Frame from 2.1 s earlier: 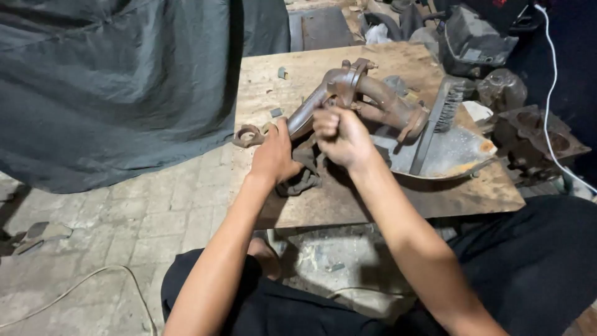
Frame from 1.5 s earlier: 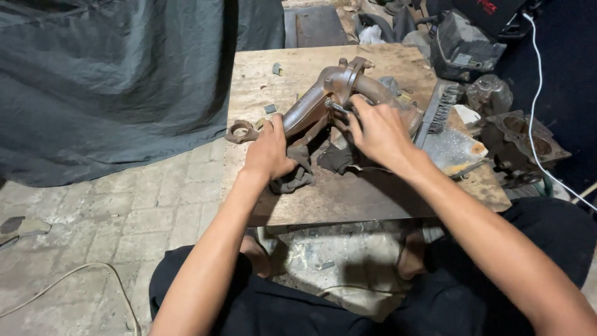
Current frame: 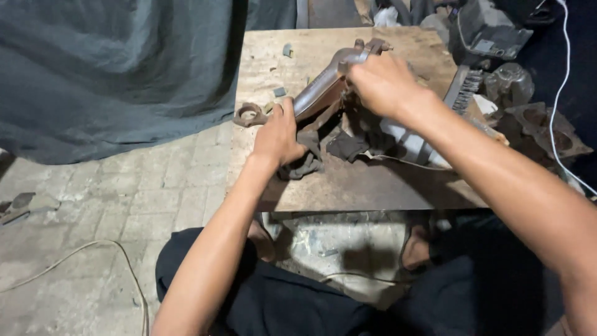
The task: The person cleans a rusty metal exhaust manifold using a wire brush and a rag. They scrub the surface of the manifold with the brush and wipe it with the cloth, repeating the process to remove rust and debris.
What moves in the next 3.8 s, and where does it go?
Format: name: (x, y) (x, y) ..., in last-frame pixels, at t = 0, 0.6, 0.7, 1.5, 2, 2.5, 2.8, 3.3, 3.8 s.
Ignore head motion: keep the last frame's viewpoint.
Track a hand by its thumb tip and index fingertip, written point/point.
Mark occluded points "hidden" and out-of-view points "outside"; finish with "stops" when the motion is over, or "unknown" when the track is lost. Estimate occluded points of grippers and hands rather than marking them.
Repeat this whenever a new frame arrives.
small wire brush with thin silver handle: (359, 89) (357, 94) (358, 93) (356, 83) (359, 99) (359, 96) (359, 94) (355, 103) (357, 104)
right hand: (367, 79)/(355, 76) (355, 90)/(360, 88) (368, 78)/(352, 79) (366, 75)/(365, 73) (357, 93)/(357, 93) (373, 84)/(372, 89) (366, 83)/(354, 82) (357, 92)/(360, 93) (355, 99)/(353, 100)

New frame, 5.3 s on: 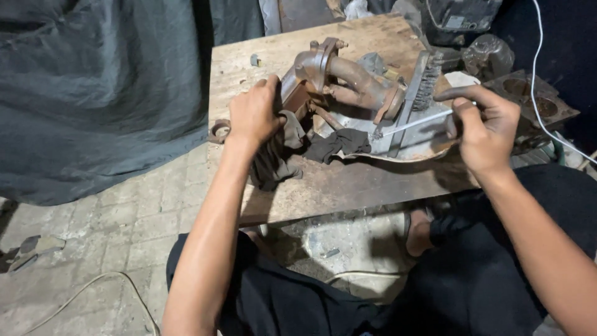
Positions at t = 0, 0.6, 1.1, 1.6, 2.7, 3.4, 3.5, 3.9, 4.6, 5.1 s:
small wire brush with thin silver handle: (417, 122) (423, 119) (419, 123) (419, 123) (418, 124) (419, 125) (419, 125) (423, 123) (436, 126) (409, 134)
large grey-brown rag: (278, 149) (286, 141) (289, 134) (289, 131) (291, 127) (297, 124) (300, 120) (284, 123) (305, 174) (301, 172)
left hand: (277, 119)/(269, 86) (289, 108)/(288, 61) (290, 98)/(284, 62) (287, 99)/(283, 63) (281, 96)/(284, 63) (286, 82)/(292, 59) (288, 83)/(295, 56) (256, 91)/(278, 68) (297, 183)/(315, 172) (257, 133)/(254, 116)
right hand: (459, 105)/(442, 99) (462, 101)/(442, 97) (461, 106)/(444, 100) (461, 105)/(443, 99) (458, 106)/(439, 102) (459, 106)/(442, 102) (460, 106)/(442, 102) (466, 105)/(448, 101) (432, 125)/(448, 121) (411, 135)/(430, 150)

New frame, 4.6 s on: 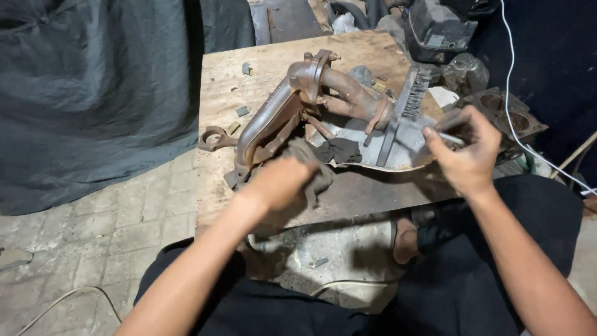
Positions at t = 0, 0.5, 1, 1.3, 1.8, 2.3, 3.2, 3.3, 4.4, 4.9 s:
small wire brush with thin silver handle: (431, 133) (405, 141) (374, 172) (360, 194) (362, 206) (364, 216) (364, 215) (364, 216) (344, 117) (326, 113)
left hand: (295, 187)/(313, 176) (258, 135)/(254, 119) (261, 139)/(244, 125) (253, 128)/(247, 123) (230, 165)/(237, 153) (238, 162)/(239, 142) (256, 142)/(249, 118) (259, 139)/(249, 117) (283, 118)/(258, 118) (282, 123)/(258, 117)
right hand: (427, 133)/(442, 129) (407, 141)/(425, 157) (373, 177)/(367, 171) (353, 201)/(356, 191) (353, 203)/(343, 194) (352, 212)/(348, 207) (350, 210)/(354, 213) (349, 210)/(354, 214) (333, 111)/(323, 105) (316, 112)/(308, 106)

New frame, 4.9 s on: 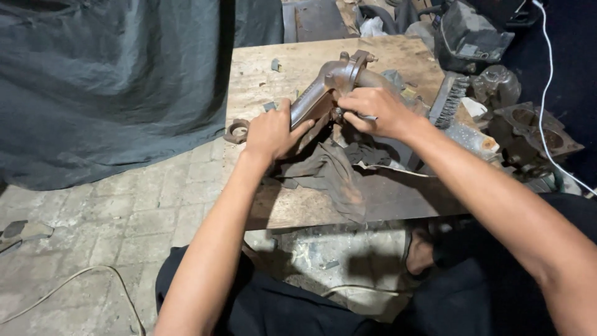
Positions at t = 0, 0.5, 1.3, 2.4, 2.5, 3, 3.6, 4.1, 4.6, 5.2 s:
small wire brush with thin silver handle: (356, 116) (361, 108) (365, 105) (357, 111) (364, 105) (363, 107) (359, 111) (363, 108) (357, 114) (360, 109)
right hand: (346, 113)/(338, 107) (346, 102)/(343, 97) (352, 95)/(350, 95) (350, 107)/(340, 97) (353, 101)/(345, 90) (357, 100)/(344, 92) (351, 107)/(343, 100) (354, 102)/(344, 94) (349, 110)/(343, 103) (350, 103)/(341, 93)

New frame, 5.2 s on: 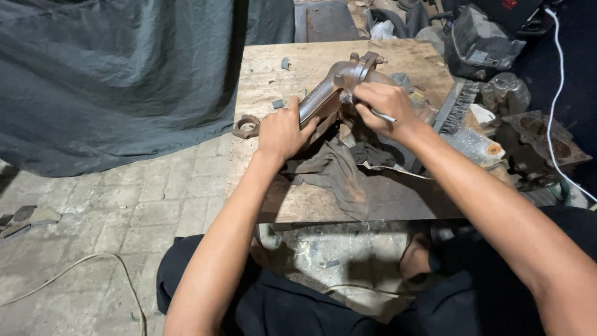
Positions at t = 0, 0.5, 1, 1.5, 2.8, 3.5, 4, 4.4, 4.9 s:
small wire brush with thin silver handle: (368, 109) (367, 112) (375, 105) (372, 105) (374, 107) (372, 109) (369, 110) (382, 79) (369, 90)
right hand: (359, 103)/(350, 92) (362, 104)/(352, 99) (368, 94)/(365, 92) (365, 100)/(356, 95) (364, 98)/(358, 91) (364, 101)/(354, 93) (361, 103)/(352, 95) (367, 61)/(356, 66) (354, 80)/(339, 79)

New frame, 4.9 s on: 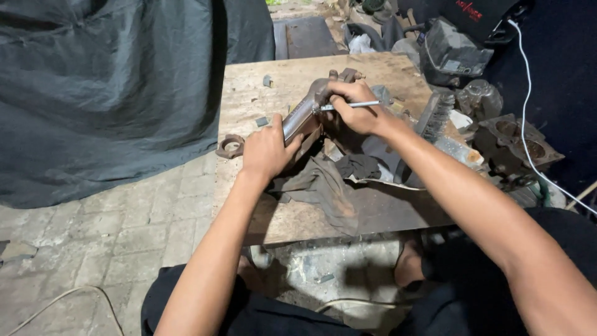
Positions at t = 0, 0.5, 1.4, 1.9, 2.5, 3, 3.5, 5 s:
small wire brush with thin silver handle: (347, 105) (353, 115) (348, 118) (353, 109) (355, 111) (361, 104) (371, 99) (331, 203)
right hand: (333, 96)/(318, 96) (343, 107)/(325, 100) (336, 109)/(328, 105) (339, 101)/(331, 104) (346, 102)/(342, 110) (349, 91)/(348, 102) (355, 84)/(353, 94) (340, 189)/(329, 185)

